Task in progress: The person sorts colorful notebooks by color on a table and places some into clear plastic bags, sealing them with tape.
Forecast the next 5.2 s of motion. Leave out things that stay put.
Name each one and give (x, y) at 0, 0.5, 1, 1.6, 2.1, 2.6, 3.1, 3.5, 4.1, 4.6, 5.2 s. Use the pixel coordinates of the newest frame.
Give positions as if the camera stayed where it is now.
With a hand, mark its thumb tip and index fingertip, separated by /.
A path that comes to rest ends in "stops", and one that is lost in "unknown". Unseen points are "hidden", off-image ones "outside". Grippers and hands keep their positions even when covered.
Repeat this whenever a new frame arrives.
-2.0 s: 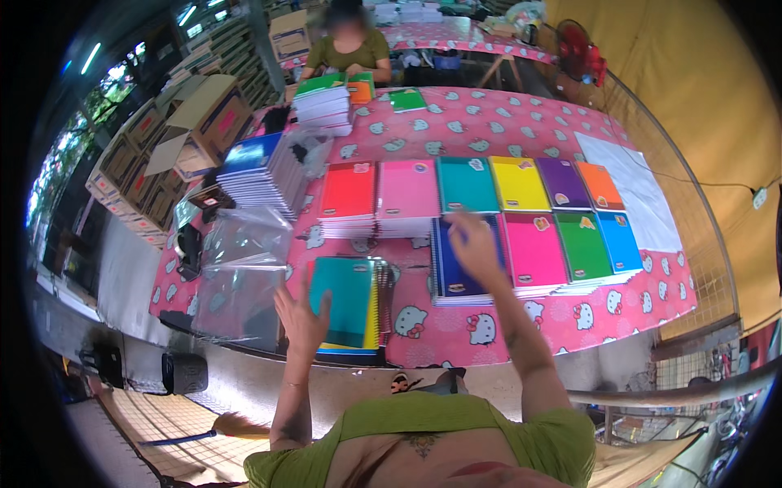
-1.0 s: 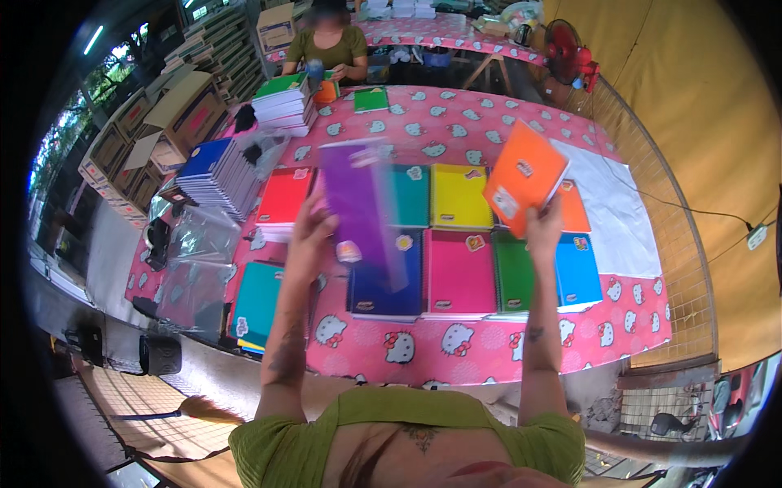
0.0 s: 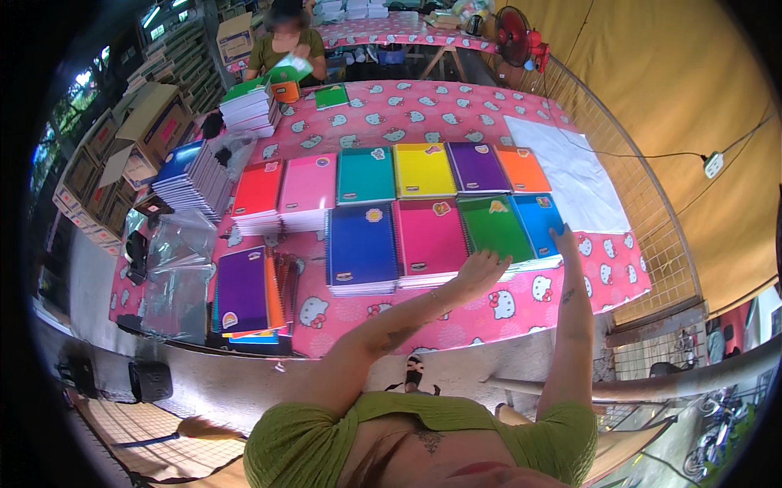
green notebook: (495, 228) (239, 281) (216, 299) (216, 299) (216, 299) (216, 299) (216, 299) (216, 299) hidden hidden hidden
light blue notebook: (540, 224) (390, 227) (260, 329) (260, 329) hidden hidden hidden hidden hidden hidden hidden
navy notebook: (363, 243) (363, 243) (363, 243) (197, 272) (241, 298) (241, 298) hidden hidden hidden hidden hidden
hot pink notebook: (431, 235) (431, 235) (431, 235) (331, 243) (289, 285) hidden hidden hidden hidden hidden hidden
red notebook: (259, 187) (259, 187) (259, 187) (259, 187) (259, 187) (113, 196) (209, 281) (209, 281) (209, 281) hidden hidden
light pink notebook: (308, 182) (308, 182) (308, 182) (308, 182) (305, 181) (240, 280) (264, 283) (264, 283) (264, 283) hidden hidden
teal notebook: (365, 174) (365, 174) (365, 174) (365, 174) (365, 174) (365, 174) (365, 174) (349, 166) (123, 262) (228, 289) (228, 287)
yellow notebook: (423, 170) (423, 170) (423, 170) (423, 170) (423, 170) (423, 170) (423, 170) (416, 171) (277, 207) (266, 291) (256, 314)
left hand: (496, 269)/(515, 253) (179, 221)/(192, 224) (299, 269)/(283, 240) (126, 222)/(150, 221) (228, 184)/(218, 187) (114, 180)/(110, 168) (293, 181)/(288, 159) (331, 162)/(326, 154) (119, 199)/(122, 165) (212, 268)/(222, 262) (201, 218)/(199, 207)
right hand: (556, 228)/(569, 213) (418, 258)/(426, 212) (389, 280)/(387, 234) (315, 293)/(316, 262) (316, 216)/(310, 194) (250, 324)/(242, 304) (428, 181)/(439, 174) (418, 184)/(446, 158) (313, 227)/(327, 189) (269, 257)/(293, 239) (344, 231)/(361, 205)

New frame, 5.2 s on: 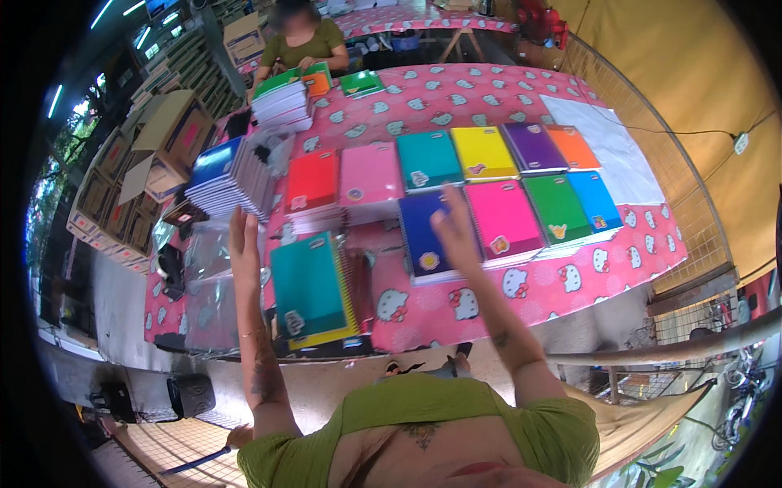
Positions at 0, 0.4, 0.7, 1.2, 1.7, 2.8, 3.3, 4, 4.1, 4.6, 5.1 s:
purple notebook: (534, 146) (534, 146) (540, 135) (434, 170) (196, 278) (306, 313) (306, 313) hidden hidden hidden hidden
orange notebook: (572, 148) (572, 148) (572, 148) (573, 147) (335, 228) (347, 313) (347, 313) hidden hidden hidden hidden
green notebook: (557, 207) (557, 207) (557, 207) (557, 207) (557, 207) (369, 226) (119, 348) (288, 332) (288, 332) (288, 332) hidden
light blue notebook: (594, 201) (594, 201) (594, 201) (594, 201) (594, 201) (597, 203) (524, 195) (346, 301) stops
navy notebook: (430, 234) (430, 234) (430, 234) (430, 234) (430, 234) (430, 234) (430, 234) (430, 234) (430, 234) (270, 268) (295, 319)
hot pink notebook: (502, 218) (502, 218) (502, 218) (502, 218) (502, 218) (502, 218) (502, 218) (502, 218) (502, 218) (463, 204) (347, 293)
left hand: (264, 215)/(256, 203) (541, 163)/(538, 127) (529, 132)/(537, 106) (398, 186)/(379, 161) (198, 300)/(191, 283) (293, 299)/(283, 253) (153, 380)/(145, 367) (436, 318)/(429, 284) (444, 293)/(443, 260) (266, 318)/(243, 307) (264, 307)/(249, 271)
right hand: (434, 216)/(445, 188) (538, 172)/(556, 152) (546, 151)/(549, 119) (589, 149)/(597, 136) (367, 257)/(374, 207) (576, 214)/(575, 196) (549, 197)/(553, 172) (426, 235)/(439, 200) (479, 243)/(482, 202) (509, 236)/(508, 222) (380, 201)/(371, 175)

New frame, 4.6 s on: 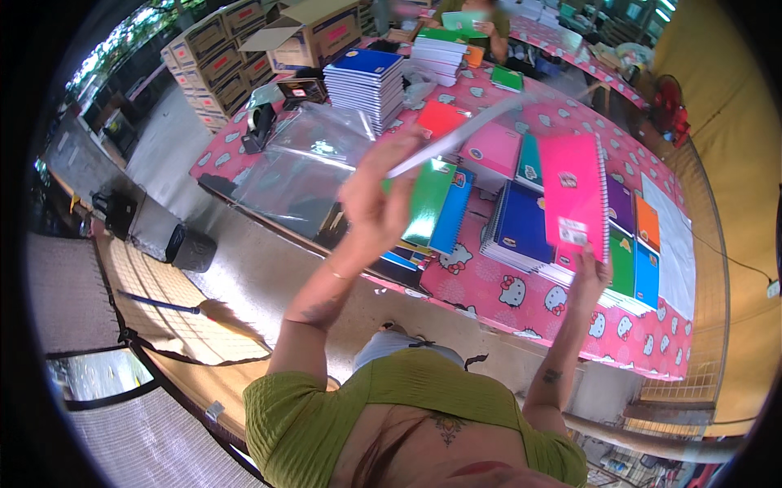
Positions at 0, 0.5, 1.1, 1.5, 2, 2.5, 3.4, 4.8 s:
navy notebook: (458, 134) (405, 203) (405, 203) (405, 203) (405, 203) (405, 203) hidden hidden
hot pink notebook: (574, 195) (458, 209) (458, 209) (458, 209) (458, 209) (458, 209) hidden hidden
red notebook: (440, 120) (440, 120) (419, 46) (416, 178) (416, 178) (416, 178) hidden hidden
light pink notebook: (492, 148) (492, 148) (447, 180) (470, 175) (470, 175) (470, 175) hidden hidden
teal notebook: (529, 161) (529, 161) (529, 161) (529, 161) (543, 164) (496, 27) (440, 147) (440, 147)
yellow notebook: (585, 183) (585, 183) (585, 183) (585, 183) (590, 182) (535, 165) (449, 210) (449, 210)
purple notebook: (621, 204) (621, 204) (621, 204) (621, 204) (621, 204) (621, 204) (627, 214) (409, 176)
left hand: (415, 171)/(414, 146) (381, 179)/(383, 146) (394, 71)/(386, 48) (380, 174)/(381, 145) (530, 171)/(522, 157) (470, 23)/outside (533, 173)/(533, 160) (392, 170)/(387, 149)
right hand: (588, 242)/(591, 233) (493, 172)/(497, 148) (496, 180)/(498, 168) (521, 174)/(523, 156) (579, 173)/(582, 163) (531, 181)/(537, 166) (604, 217)/(616, 215) (461, 229)/(447, 188)

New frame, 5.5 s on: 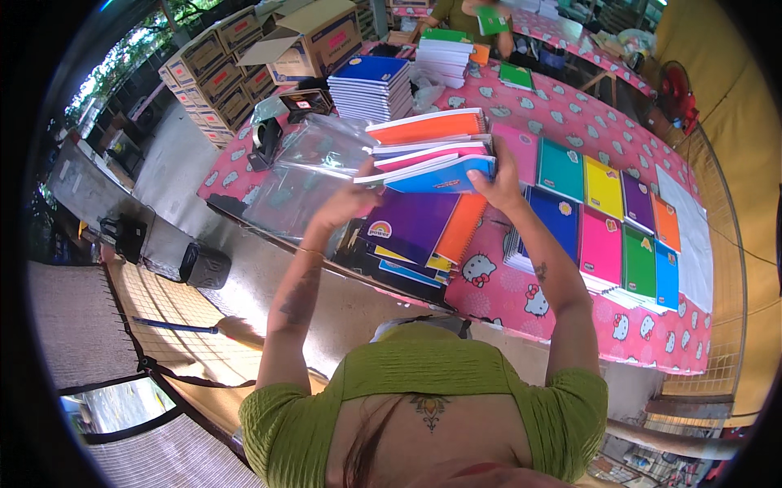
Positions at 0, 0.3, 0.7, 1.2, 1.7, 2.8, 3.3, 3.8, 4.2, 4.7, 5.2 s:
light blue notebook: (434, 178) (466, 133) (441, 175) (422, 191) (384, 167) (265, 169) (307, 176) (319, 179) stops
orange notebook: (428, 127) (457, 65) hidden hidden hidden hidden hidden hidden hidden hidden hidden
left hand: (379, 191)/(377, 159) (420, 141)/(405, 99) (424, 178)/(404, 115) (419, 191)/(422, 149) (365, 171)/(362, 95) (269, 174)/(268, 156) (301, 173)/(309, 180) (312, 175)/(314, 179) (301, 174)/(304, 180) (269, 223)/(272, 217) (291, 165)/(291, 166)
right hand: (467, 172)/(479, 138) (503, 124)/(500, 116) (472, 171)/(503, 149) (448, 197)/(496, 173) (433, 186)/(483, 157) (319, 244)/(334, 214) (307, 259)/(328, 232) (353, 209)/(364, 207) (346, 204)/(362, 207) (332, 253)/(337, 246) (281, 213)/(291, 192)

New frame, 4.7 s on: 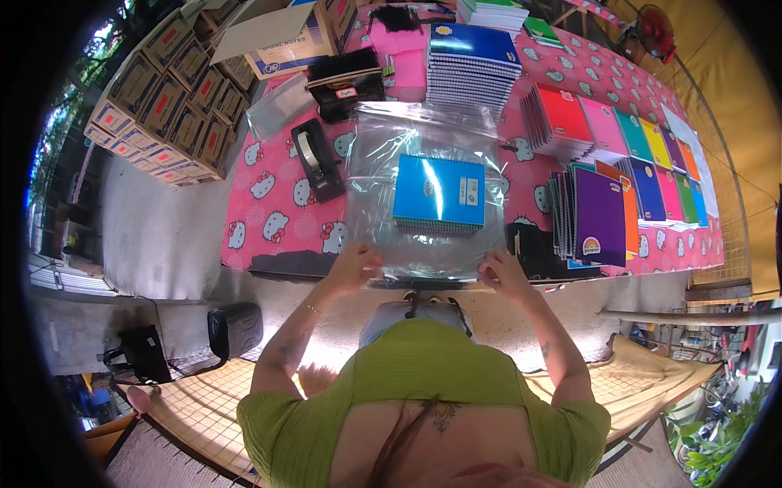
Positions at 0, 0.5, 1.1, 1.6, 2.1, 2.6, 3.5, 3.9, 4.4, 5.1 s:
clear plastic sheet: (425, 198) (431, 177) (428, 172) (433, 174) (434, 188) stops
left hand: (378, 268)/(377, 259) (374, 182)/(368, 183) (429, 146)/(434, 136) (434, 162)/(435, 153) (433, 198)/(435, 188) (428, 200)/(433, 186) (368, 151)/(361, 130) (374, 163)/(365, 146) (431, 200)/(433, 190) (425, 191)/(430, 181)
right hand: (483, 271)/(483, 261) (414, 253)/(420, 222) (404, 243)/(416, 214) (402, 239)/(411, 206) (421, 224)/(427, 201) (485, 182)/(491, 170) (440, 234)/(442, 196) (438, 233)/(441, 198) (440, 224)/(449, 195) (473, 203)/(471, 218)

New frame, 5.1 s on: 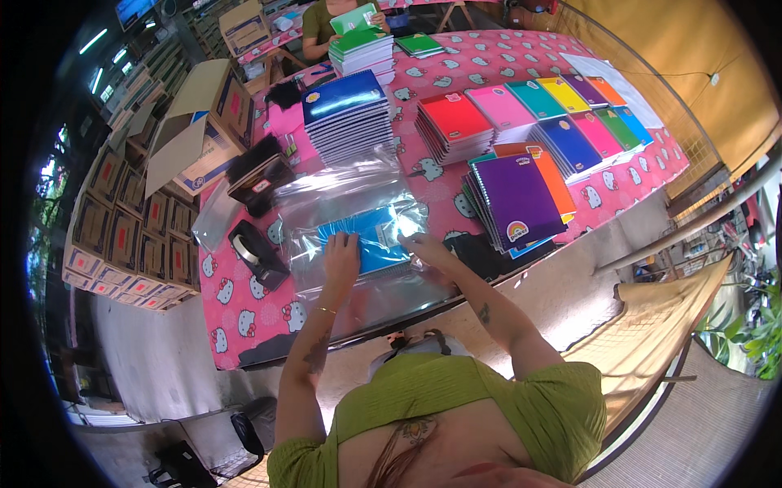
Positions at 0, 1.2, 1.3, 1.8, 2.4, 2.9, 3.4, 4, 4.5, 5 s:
clear plastic sheet: (357, 238) (355, 248) (353, 246) (354, 245) (356, 245) (355, 242) (352, 245) (354, 246) (356, 243) (337, 246)
left hand: (354, 246)/(355, 235) (361, 255)/(361, 243) (360, 255)/(360, 242) (352, 240)/(355, 237) (357, 249)/(357, 240) (304, 269)/(290, 260) (268, 280)/(269, 279) (357, 240)/(352, 248) (367, 266)/(352, 264) (311, 262)/(302, 242)
right hand: (400, 238)/(409, 251) (367, 272)/(363, 245) (391, 231)/(390, 207) (360, 277)/(358, 249) (365, 255)/(365, 230) (382, 277)/(370, 245) (383, 275)/(368, 244) (381, 278)/(369, 249) (361, 251)/(361, 229) (370, 205)/(365, 197)

